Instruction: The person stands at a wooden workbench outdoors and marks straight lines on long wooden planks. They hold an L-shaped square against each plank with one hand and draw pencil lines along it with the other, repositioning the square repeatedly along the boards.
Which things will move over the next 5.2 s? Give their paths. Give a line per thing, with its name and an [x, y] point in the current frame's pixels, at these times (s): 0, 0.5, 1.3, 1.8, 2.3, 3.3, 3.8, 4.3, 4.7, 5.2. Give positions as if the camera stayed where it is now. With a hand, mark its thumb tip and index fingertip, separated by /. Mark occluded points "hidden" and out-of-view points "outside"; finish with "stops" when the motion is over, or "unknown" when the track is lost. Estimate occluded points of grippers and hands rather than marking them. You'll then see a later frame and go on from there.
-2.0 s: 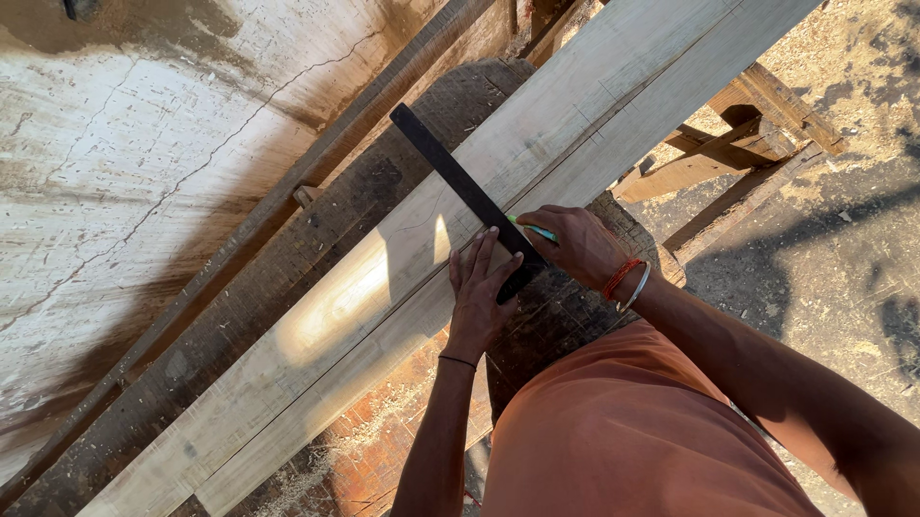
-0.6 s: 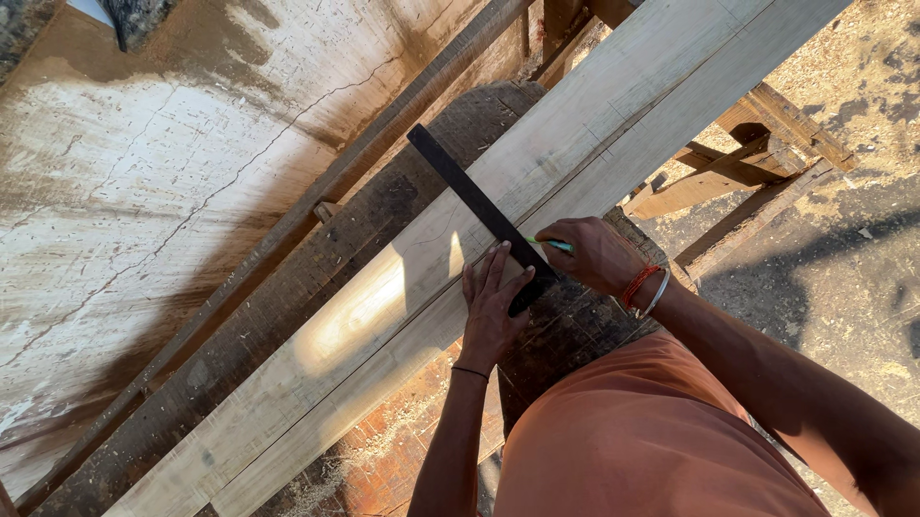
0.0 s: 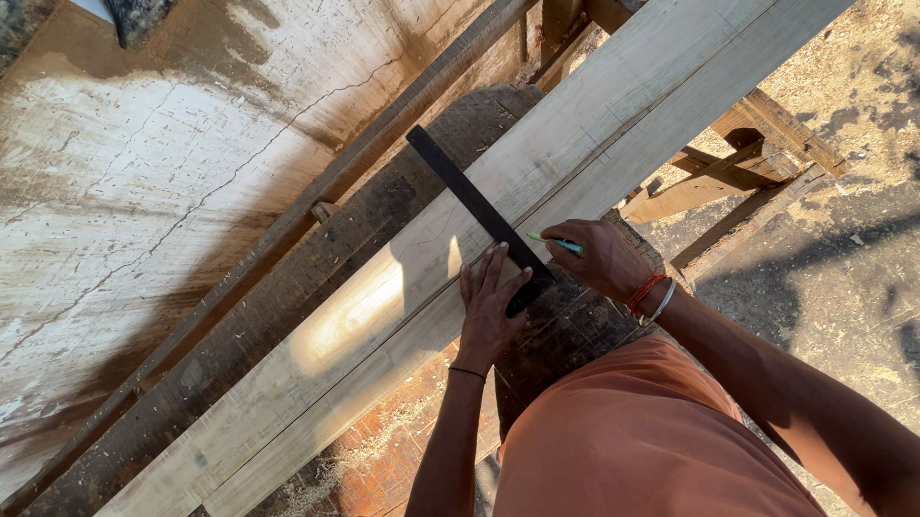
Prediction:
green and blue pencil: [556, 243] [566, 245] [560, 245] [560, 246] [554, 248] [542, 245] [536, 251] [535, 248] [536, 249] [548, 238]
right hand: [549, 248]/[545, 236] [558, 250]/[555, 237] [552, 250]/[549, 238] [553, 251]/[550, 240] [545, 251]/[541, 240] [533, 250]/[527, 237] [530, 260]/[523, 242] [530, 258]/[522, 241] [531, 256]/[525, 242] [540, 245]/[536, 234]

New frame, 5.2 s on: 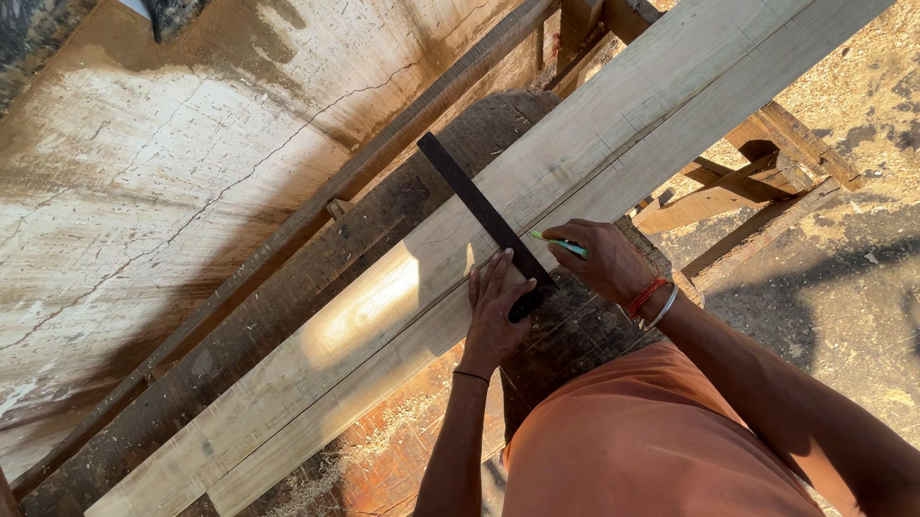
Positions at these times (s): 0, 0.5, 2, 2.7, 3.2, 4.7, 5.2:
black L-shaped try square: [490, 218] [472, 233] stops
green and blue pencil: [558, 243] [575, 252] [572, 255] [564, 259] [537, 262] [524, 266] [544, 268]
left hand: [526, 317]/[536, 286] [512, 331]/[516, 301] stops
right hand: [550, 249]/[546, 238] [564, 257]/[561, 245] [562, 260]/[559, 248] [554, 265]/[551, 252] [531, 268]/[524, 253] [523, 277]/[511, 256] [538, 275]/[530, 259]

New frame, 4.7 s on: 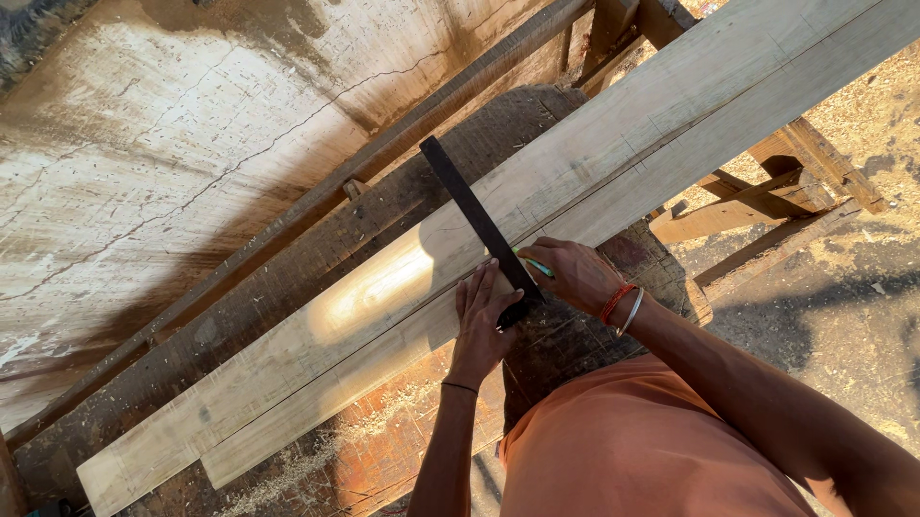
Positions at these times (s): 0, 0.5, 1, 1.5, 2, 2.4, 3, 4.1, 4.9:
green and blue pencil: [533, 263] [553, 266] [559, 266] [557, 265] [558, 266] [555, 267] [535, 264] [522, 261] [530, 265]
left hand: [516, 324]/[521, 296] [514, 325]/[519, 296] [502, 332]/[511, 302] [500, 335]/[510, 304] [504, 333]/[513, 300] [506, 333]/[515, 299] [505, 333]/[514, 300] [499, 333]/[509, 301] [505, 338]/[515, 300]
right hand: [531, 273]/[520, 251] [546, 272]/[539, 256] [550, 271]/[543, 256] [550, 270]/[543, 255] [550, 272]/[545, 258] [548, 272]/[542, 258] [530, 271]/[523, 255] [514, 261]/[514, 252] [520, 267]/[517, 256]

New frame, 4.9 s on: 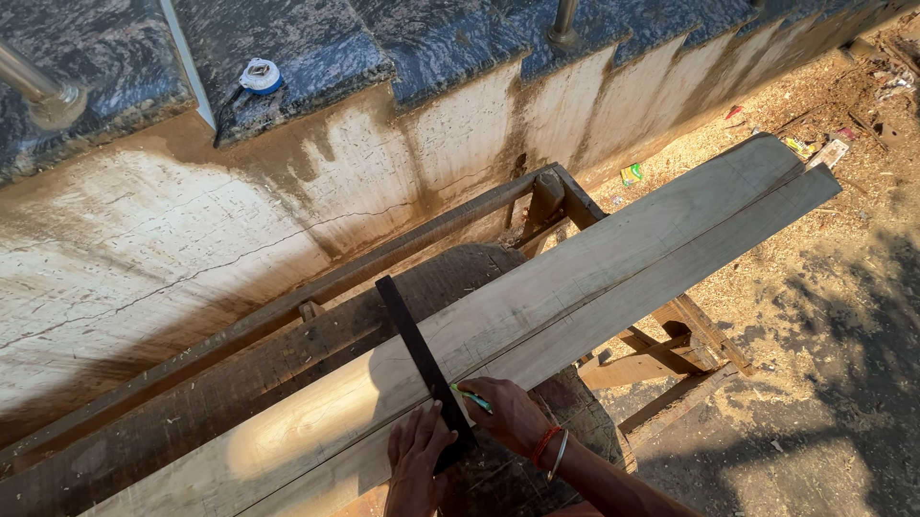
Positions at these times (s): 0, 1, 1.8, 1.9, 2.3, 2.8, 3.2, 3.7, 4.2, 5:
black L-shaped try square: [427, 365] [432, 360] [432, 359] [433, 359] [433, 358] [434, 355] [415, 368] [357, 396] [369, 384] [365, 385]
green and blue pencil: [473, 398] [480, 390] [479, 405] [482, 405] [484, 402] [491, 392] [493, 415] [444, 503] [448, 453] [432, 447]
left hand: [441, 480]/[455, 435] [446, 473]/[460, 431] [448, 472]/[463, 431] [449, 471]/[463, 431] [448, 470]/[464, 431] [451, 466]/[466, 429] [419, 485]/[436, 447] [363, 515]/[379, 475] [385, 509]/[397, 468] [384, 515]/[395, 471]
right hand: [463, 399]/[461, 387] [474, 397]/[468, 379] [475, 414]/[470, 395] [477, 414]/[472, 395] [477, 406]/[473, 391] [485, 400]/[479, 385] [483, 418]/[479, 403] [434, 503]/[431, 481] [438, 458]/[438, 438] [419, 452]/[423, 434]

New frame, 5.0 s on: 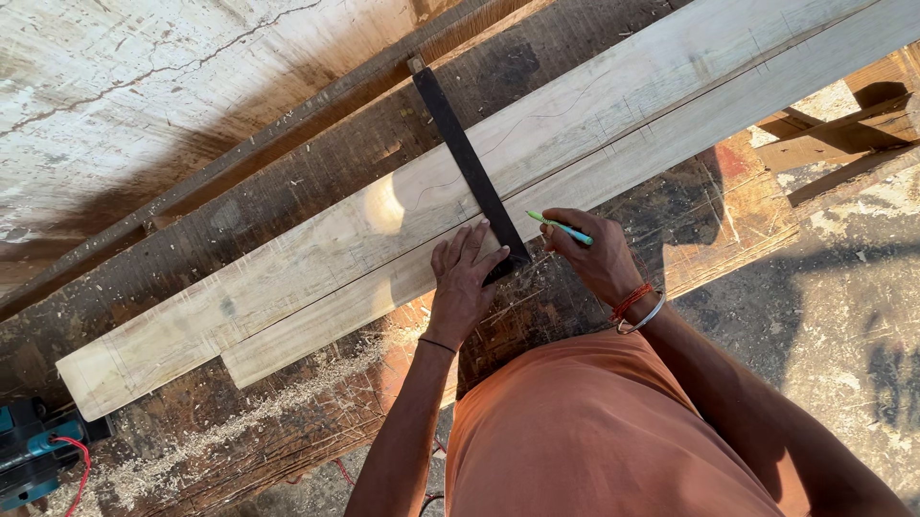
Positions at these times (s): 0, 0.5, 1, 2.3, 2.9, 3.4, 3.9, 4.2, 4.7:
black L-shaped try square: [473, 171] [473, 171] [474, 172] [477, 171] [478, 170] [480, 172] [451, 188] stops
green and blue pencil: [559, 225] [539, 220] [532, 217] [527, 223] [528, 221] [537, 220] [537, 226] [532, 228] [502, 236]
left hand: [494, 288]/[507, 251] [494, 289]/[507, 251] [493, 288]/[506, 252] [497, 289]/[509, 252] [497, 287]/[510, 250] [498, 285]/[510, 249] [463, 298]/[481, 264] stops
right hand: [549, 228]/[546, 214] [529, 224]/[527, 207] [524, 223]/[518, 204] [520, 229]/[516, 211] [520, 225]/[517, 209] [528, 223]/[525, 207] [526, 231]/[523, 214] [521, 233]/[517, 216] [496, 242]/[489, 221]

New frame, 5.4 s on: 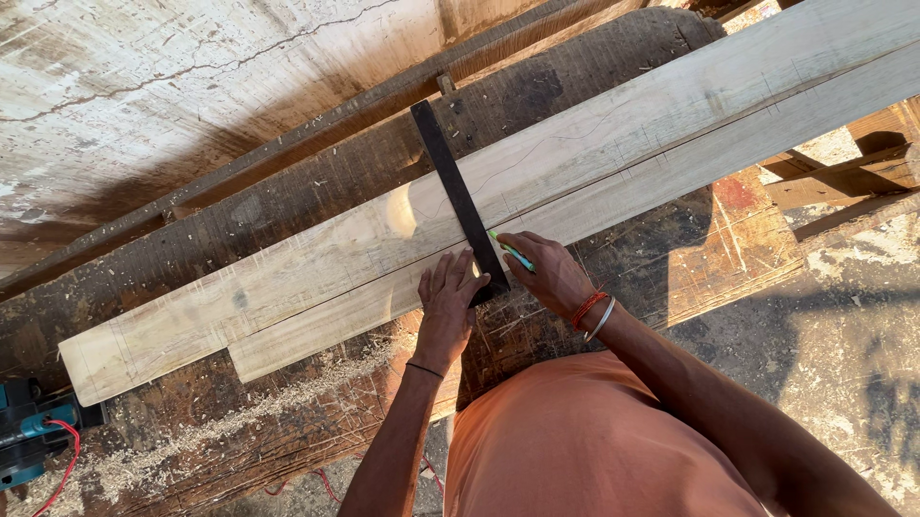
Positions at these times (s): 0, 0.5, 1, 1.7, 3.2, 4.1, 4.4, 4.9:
green and blue pencil: [512, 251] [511, 254] [511, 260] [509, 253] [506, 256] [504, 266] [504, 266] [543, 260]
left hand: [465, 310]/[487, 278] [472, 313]/[489, 279] [474, 313]/[489, 279] [473, 313]/[489, 279] [463, 312]/[482, 281] [466, 313]/[482, 281] [469, 311]/[482, 280] [486, 303]/[500, 272]
right hand: [505, 257]/[499, 235] [504, 261]/[497, 237] [503, 263]/[499, 242] [505, 261]/[499, 239] [500, 264]/[493, 239] [497, 273]/[490, 247] [498, 272]/[491, 249] [539, 270]/[529, 245]

